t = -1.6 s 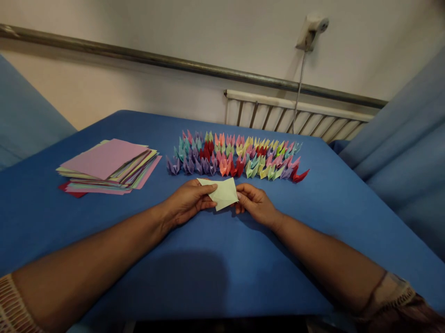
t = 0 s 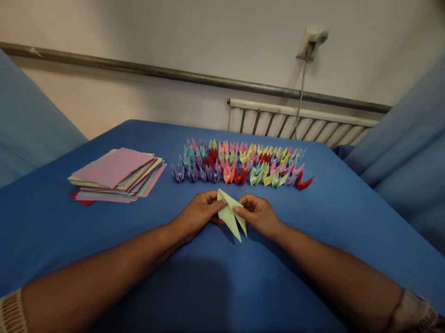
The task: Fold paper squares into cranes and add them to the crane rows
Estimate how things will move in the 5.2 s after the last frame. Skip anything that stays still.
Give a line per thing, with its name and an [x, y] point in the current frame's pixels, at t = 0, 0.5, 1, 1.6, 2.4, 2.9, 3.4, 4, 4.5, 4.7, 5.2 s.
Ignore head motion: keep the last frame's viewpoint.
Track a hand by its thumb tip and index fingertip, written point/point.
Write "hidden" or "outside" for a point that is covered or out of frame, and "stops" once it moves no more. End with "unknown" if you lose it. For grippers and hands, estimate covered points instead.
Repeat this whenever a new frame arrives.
pale green folded origami paper: [232, 214] [229, 220] [235, 204] [230, 210] [229, 209] [223, 207] [229, 207] [235, 207] [230, 208] stops
left hand: [232, 202]/[231, 205] [233, 202]/[227, 211] [233, 200]/[232, 205] [237, 210]/[229, 209] [223, 209]/[228, 198] [221, 208]/[227, 200] [222, 221]/[231, 209] [225, 219]/[233, 210] [228, 215]/[230, 215] [226, 213]/[229, 214] [225, 209]/[225, 212]
right hand: [232, 208]/[239, 210] [230, 211]/[236, 219] [238, 196]/[239, 205] [231, 206]/[232, 210] [242, 209]/[245, 215] [236, 220]/[226, 208] [238, 228]/[232, 208] [248, 211]/[242, 197] [234, 219]/[232, 214] [236, 215]/[235, 215] [236, 222]/[228, 215]

